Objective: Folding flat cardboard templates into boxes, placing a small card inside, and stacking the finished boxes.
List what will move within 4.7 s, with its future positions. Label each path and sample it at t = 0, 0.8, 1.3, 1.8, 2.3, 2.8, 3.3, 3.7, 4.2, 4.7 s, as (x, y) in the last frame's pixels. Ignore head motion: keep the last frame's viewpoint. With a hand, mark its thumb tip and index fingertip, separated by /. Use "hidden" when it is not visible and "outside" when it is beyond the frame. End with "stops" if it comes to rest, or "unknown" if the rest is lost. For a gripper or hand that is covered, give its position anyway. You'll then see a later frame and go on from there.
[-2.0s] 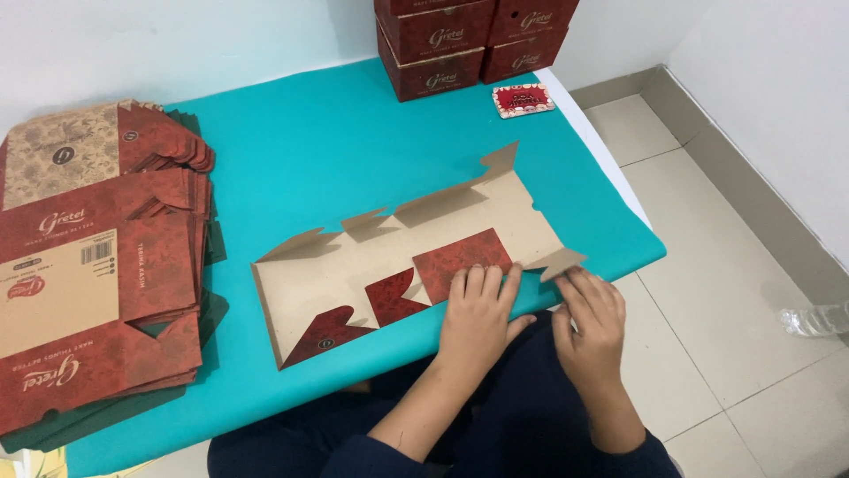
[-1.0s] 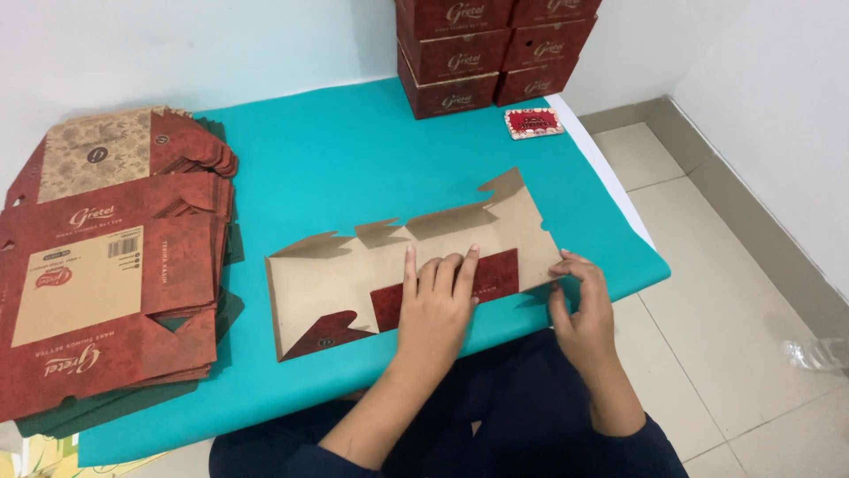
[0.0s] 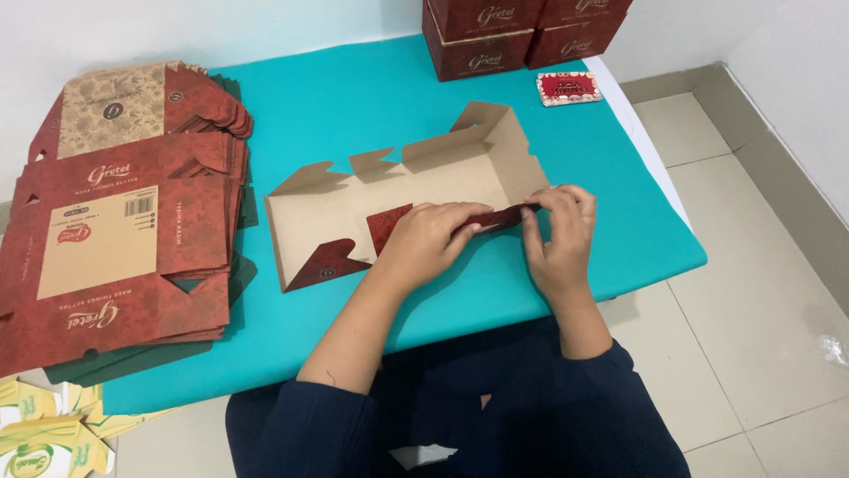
red Gretel cardboard box: (405, 197) (404, 200) (404, 205) (404, 204) (418, 191) (420, 191) (423, 179) (425, 181) (415, 185) (427, 196)
left hand: (474, 230)/(487, 211) (476, 237)/(474, 226) (393, 250)/(375, 228) (410, 254)/(399, 251) (450, 229)/(447, 226) (445, 230)/(448, 215) (454, 236)/(469, 222) (451, 234)/(468, 216) (437, 243)/(449, 235) (462, 280)/(417, 267)
right hand: (525, 205)/(525, 200) (503, 219)/(492, 208) (505, 220)/(493, 211) (503, 221)/(493, 207) (501, 224)/(492, 214) (497, 228)/(489, 219) (499, 228)/(490, 216) (497, 230)/(488, 218) (516, 232)/(498, 229) (539, 226)/(523, 199)

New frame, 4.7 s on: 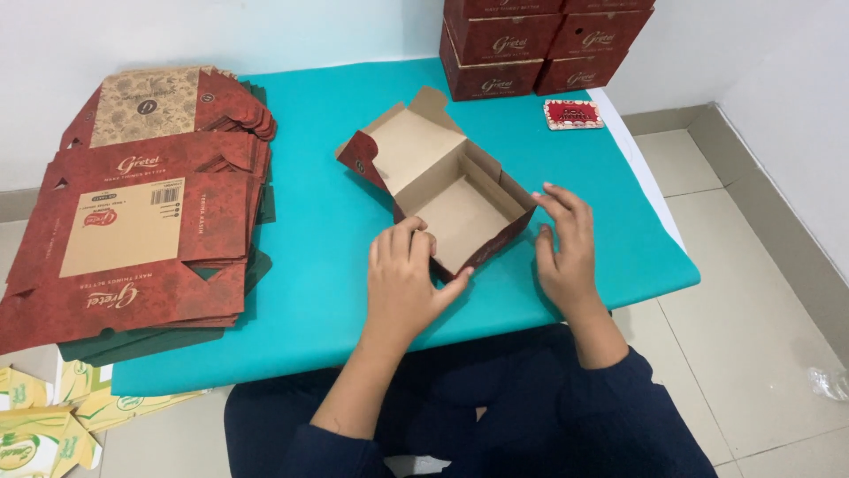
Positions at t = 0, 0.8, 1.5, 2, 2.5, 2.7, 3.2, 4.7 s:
red Gretel cardboard box: (444, 189) (409, 164) (426, 169) (427, 169) (428, 167) (431, 163) (426, 167) (418, 199)
left hand: (474, 270)/(432, 255) (396, 233)/(396, 201) (397, 231)/(399, 215) (393, 229)/(396, 218) (393, 229)/(396, 218) (393, 228)/(399, 217) (383, 224)/(379, 221) (361, 183)/(367, 179)
right hand: (548, 222)/(534, 196) (440, 212)/(437, 183) (440, 209)/(445, 201) (433, 211)/(429, 209) (431, 212)/(428, 213) (431, 212)/(426, 212) (433, 215)/(428, 210) (526, 143)/(509, 120)

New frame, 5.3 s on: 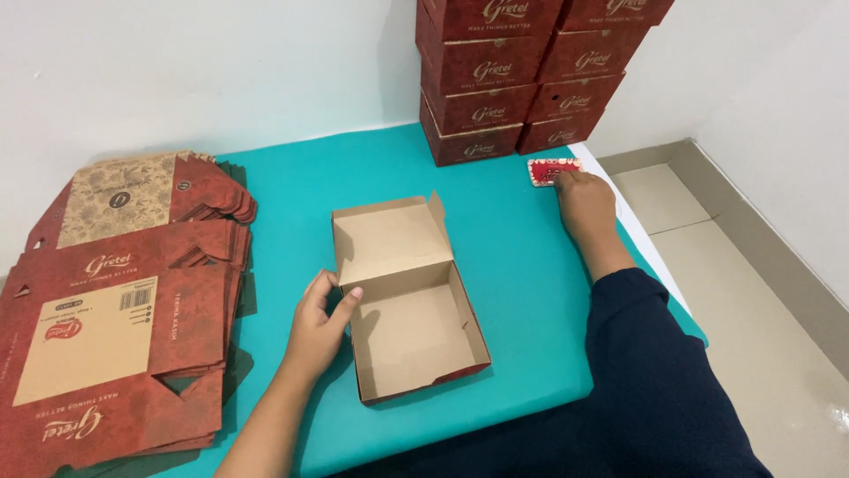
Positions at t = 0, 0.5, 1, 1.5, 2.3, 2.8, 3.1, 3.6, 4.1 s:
red Gretel cardboard box: (405, 299) (405, 298) (401, 297) (397, 298) (396, 302) (389, 304) (386, 304) (388, 306) (382, 293)
red thank-you card: hidden hidden hidden hidden (546, 177) (570, 141) (361, 344) (372, 370) (374, 375)
stack of red thank-you cards: (553, 171) (553, 173) (566, 177) (548, 180) (548, 185) (549, 193) stops
left hand: (360, 290)/(346, 301) (356, 288)/(350, 297) (355, 289)/(349, 295) (351, 290)/(348, 294) (349, 295)/(343, 300) (341, 295)/(341, 296) (344, 296)/(342, 307) (339, 295)/(341, 310) (300, 304)/(311, 253)
right hand: (561, 181)/(563, 184) (578, 175)/(570, 150) (568, 173)/(578, 163) (560, 179)/(567, 179) (568, 192)/(564, 181) (589, 146)/(594, 150) (411, 335)/(411, 341) (407, 335)/(405, 334) (466, 216)/(455, 181)

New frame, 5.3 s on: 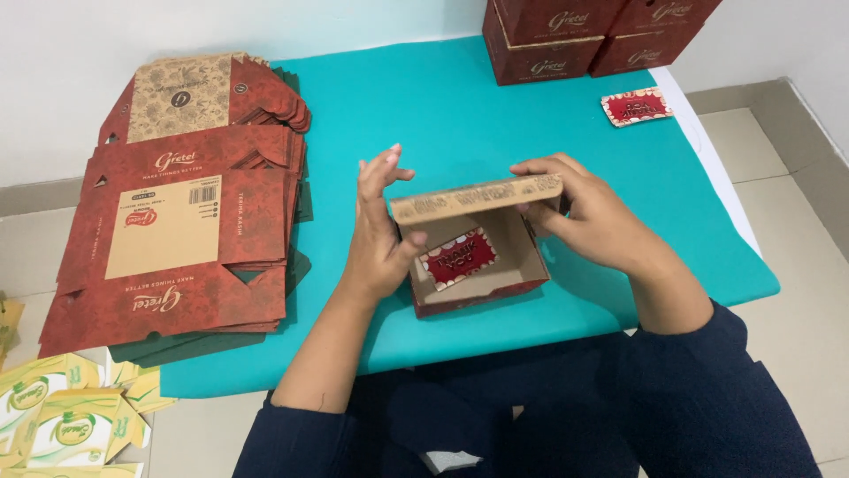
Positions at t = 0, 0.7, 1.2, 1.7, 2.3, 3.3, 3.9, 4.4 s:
red Gretel cardboard box: (478, 239) (469, 241) (466, 240) (466, 241) (470, 234) (478, 189) (481, 179) (479, 178)
left hand: (428, 245)/(399, 155) (397, 232)/(404, 181) (393, 231)/(400, 181) (395, 230)/(399, 182) (405, 216)/(404, 160) (430, 215)/(426, 195) (434, 215)/(433, 206) (433, 215)/(432, 208)
right hand: (524, 210)/(516, 175) (527, 213)/(526, 185) (522, 193)/(533, 193) (522, 198)/(530, 192) (522, 203)/(531, 167) (545, 214)/(543, 189) (547, 206)/(551, 195) (540, 204)/(539, 195)

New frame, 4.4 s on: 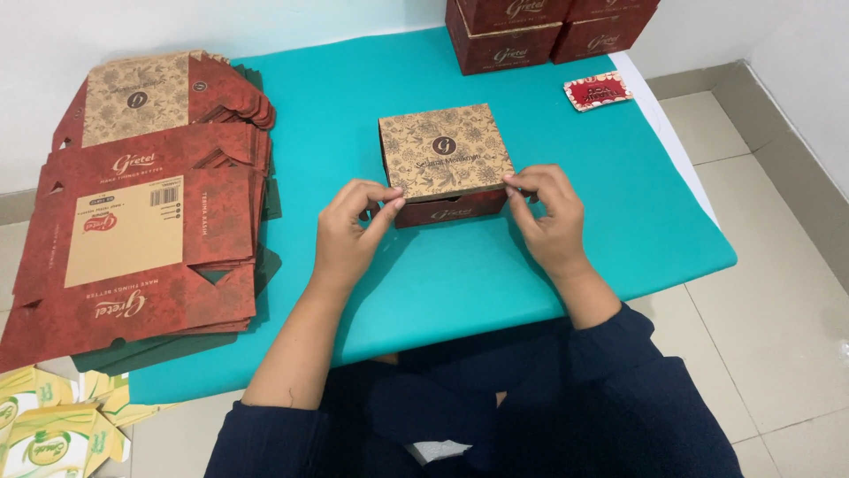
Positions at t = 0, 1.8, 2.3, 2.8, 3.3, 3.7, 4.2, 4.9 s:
red Gretel cardboard box: (446, 163) outside hidden hidden hidden hidden hidden hidden
flat red Gretel box template: (133, 203) (133, 203) (133, 203) (133, 203) (133, 203) (140, 194) (90, 131) (354, 142)
left hand: (403, 202)/(400, 195) (391, 182)/(383, 166) (394, 183)/(386, 174) (390, 185)/(381, 174) (406, 296)/(401, 253) (136, 342)/(122, 285) outside (276, 300)/(280, 296)
right hand: (508, 186)/(506, 178) outside unknown

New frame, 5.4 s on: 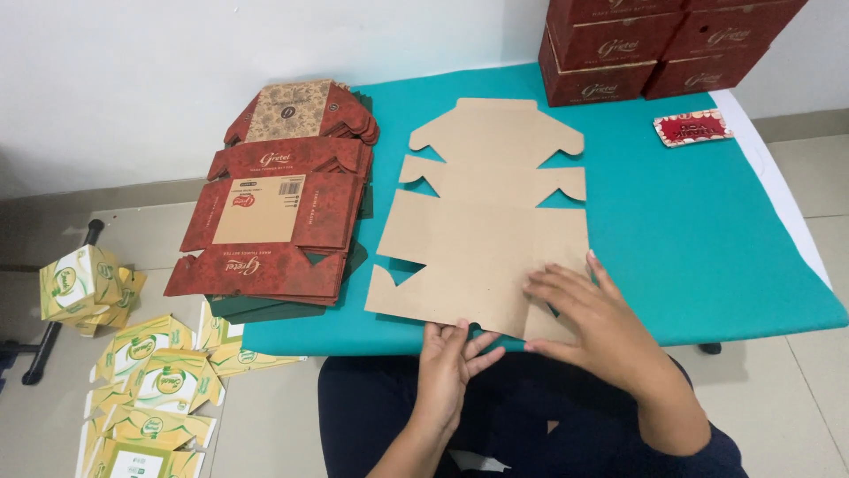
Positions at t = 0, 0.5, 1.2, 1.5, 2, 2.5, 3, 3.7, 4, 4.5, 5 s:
flat red Gretel box template: (484, 219) (495, 231) (516, 224) (508, 227) (508, 232) (507, 233) (516, 224) (503, 246) (507, 243) stops
left hand: (457, 323)/(459, 313) (537, 423)/(541, 408) (532, 371)/(507, 311) (530, 372)/(510, 318) (531, 381)/(505, 320) (525, 380)/(505, 322) (529, 383)/(516, 325) (514, 373)/(510, 336) (518, 358)/(492, 297) (514, 349)/(490, 301) (518, 349)/(491, 298)
right hand: (530, 346)/(529, 286) (577, 322)/(566, 308) (517, 334)/(512, 305) (519, 336)/(517, 317) (561, 329)/(555, 318) (540, 338)/(534, 315) (555, 328)/(559, 285) (572, 244)/(571, 236) (537, 212)/(539, 214) (505, 324)/(501, 300) (530, 316)/(528, 299)

